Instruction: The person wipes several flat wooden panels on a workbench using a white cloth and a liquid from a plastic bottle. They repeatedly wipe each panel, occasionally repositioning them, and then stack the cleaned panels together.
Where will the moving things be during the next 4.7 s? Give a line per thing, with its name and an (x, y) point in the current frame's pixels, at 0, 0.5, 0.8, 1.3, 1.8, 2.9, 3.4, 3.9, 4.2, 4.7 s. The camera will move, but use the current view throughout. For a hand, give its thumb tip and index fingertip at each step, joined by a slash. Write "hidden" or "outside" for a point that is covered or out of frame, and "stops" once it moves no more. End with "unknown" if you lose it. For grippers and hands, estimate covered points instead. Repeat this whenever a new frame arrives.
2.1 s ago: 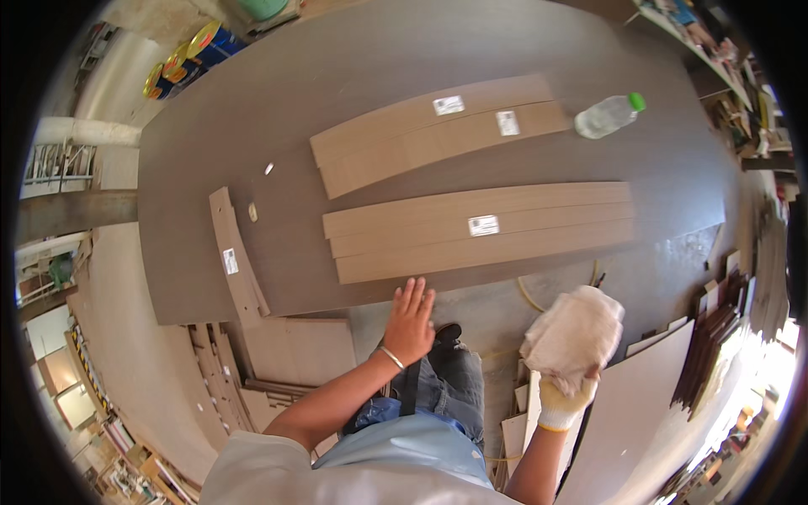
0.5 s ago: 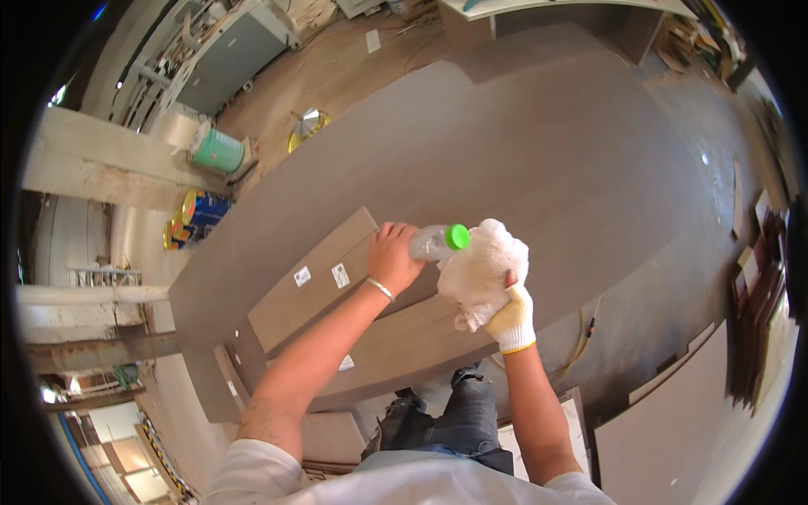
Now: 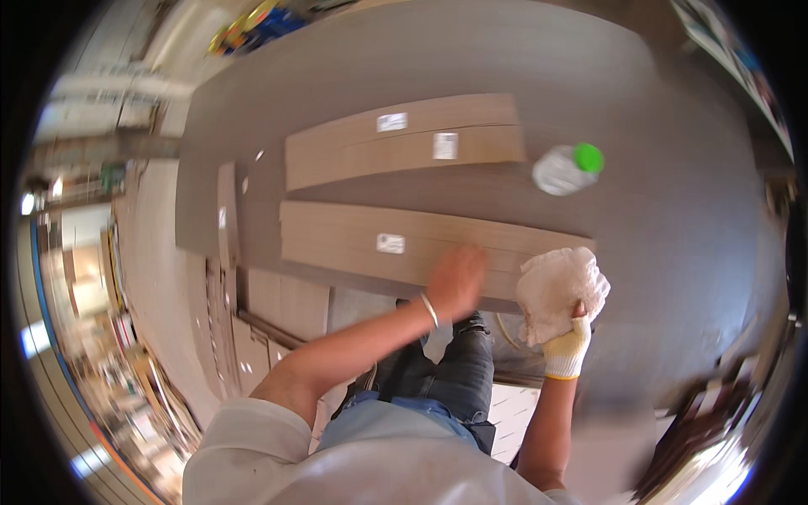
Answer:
white cloth: (559, 290) (341, 264) (319, 268) (296, 263) (266, 254) (297, 264) (353, 188) (317, 259) (467, 292) (526, 312)
left hand: (478, 280)/(488, 258) (520, 251)/(511, 216) (531, 238)/(520, 207) (534, 244)/(517, 209) (490, 230)/(511, 204) (526, 250)/(516, 216) (439, 290)/(448, 270) (326, 218)/(322, 191) (316, 218)/(315, 193) (311, 216)/(310, 190)
right hand: (584, 302)/(573, 282) (386, 280)/(371, 263) (365, 275)/(351, 262) (338, 268)/(329, 256) (308, 252)/(296, 242) (336, 279)/(326, 265) (391, 204)/(402, 184) (330, 284)/(332, 268) (447, 295)/(458, 280) (504, 305)/(522, 285)

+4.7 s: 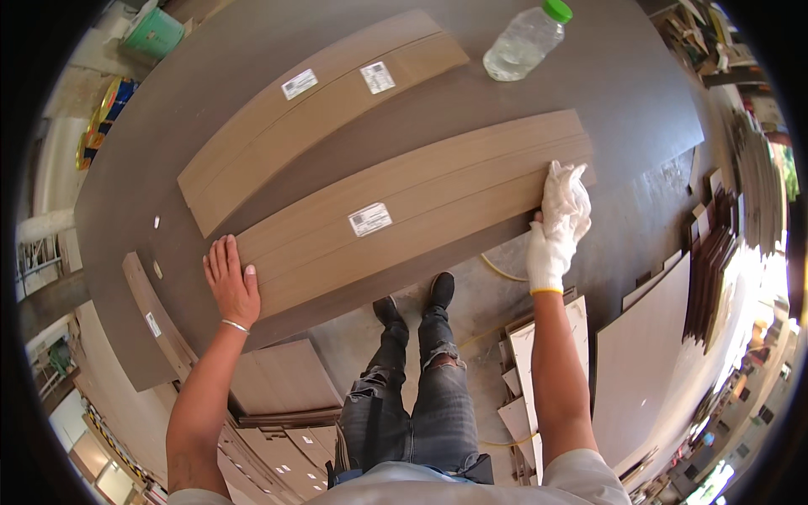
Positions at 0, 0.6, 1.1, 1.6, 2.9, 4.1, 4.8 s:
white cloth: (568, 202) (610, 169) (474, 130) (585, 115) (627, 147) hidden hidden
long narrow wooden panel: (404, 237) (404, 237) (404, 237) (404, 237) (415, 267) (402, 413) (460, 453)
long narrow wooden panel: (396, 207) (396, 207) (396, 207) (396, 207) (389, 224) (297, 184) (317, 377)
long narrow wooden panel: (385, 178) (385, 178) (385, 178) (385, 178) (385, 178) (272, 189) (303, 410)
left hand: (247, 265)/(230, 234) (245, 266)/(228, 234) (240, 274)/(221, 243) (249, 276)/(230, 247) (418, 270)/(403, 246) (443, 417)/(444, 418) (449, 457)/(460, 450)
right hand: (525, 223)/(532, 189) (581, 190)/(588, 163) (444, 167)/(437, 150) (567, 135)/(579, 111) (440, 220)/(423, 192) (405, 161)/(376, 135) (339, 403)/(334, 378)

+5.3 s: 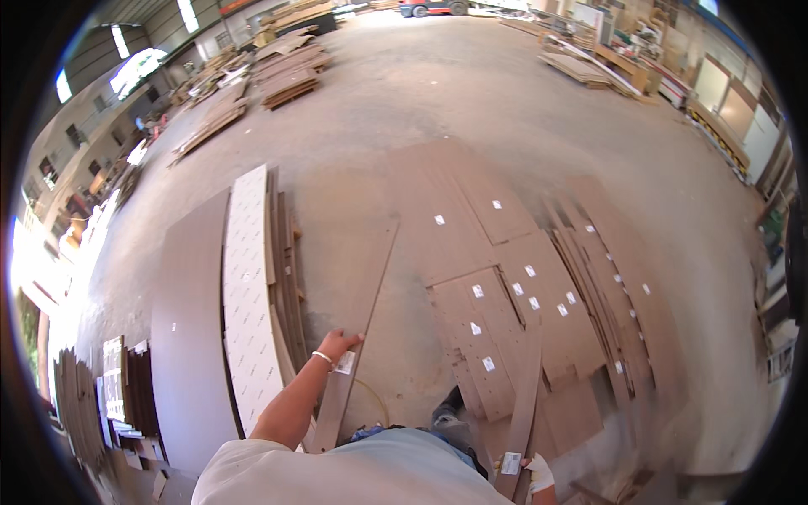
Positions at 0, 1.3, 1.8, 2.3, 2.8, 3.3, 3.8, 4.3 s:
long narrow wooden panel: (357, 343) (405, 210) (410, 238) (430, 246) (434, 242) (454, 237) (441, 242) (470, 225)
long narrow wooden panel: (519, 423) (457, 327) (470, 315) (464, 287) (464, 245) (483, 236) (467, 236) (489, 222)
long narrow wooden panel: (529, 417) (472, 303) (481, 290) (473, 267) (472, 223) (486, 215) (471, 216) (489, 203)
left hand: (364, 336)/(354, 338) (416, 211)/(413, 212) (419, 234)/(417, 236) (436, 242)/(434, 244) (440, 233)/(438, 237) (456, 231)/(452, 235) (445, 236)/(439, 238) (468, 217)/(465, 220)
right hand: (519, 461)/(514, 450) (455, 332)/(472, 337) (466, 316)/(481, 320) (463, 283)/(475, 287) (473, 236)/(481, 235) (484, 231)/(493, 226) (473, 230)/(480, 227) (489, 214)/(495, 210)

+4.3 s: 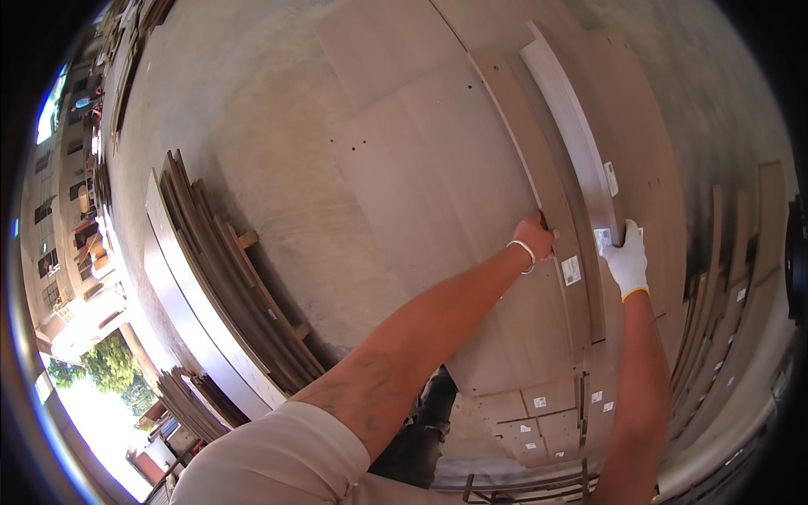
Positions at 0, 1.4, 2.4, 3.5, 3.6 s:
long narrow wooden panel: (555, 208) (572, 229) (611, 214) (624, 208) (625, 211)
long narrow wooden panel: (597, 202) (595, 222) (634, 206) (645, 201) (647, 204)
long narrow wooden panel: (611, 183) (617, 216) (653, 199) (662, 198) (663, 202)
left hand: (557, 233)/(549, 228) (565, 243)/(592, 214) (594, 203)/(645, 190) (605, 196)/(654, 200) (605, 196)/(654, 200)
right hand: (607, 244)/(621, 222) (617, 253)/(632, 229) (614, 272)/(647, 251) (624, 268)/(657, 247) (624, 267)/(657, 246)

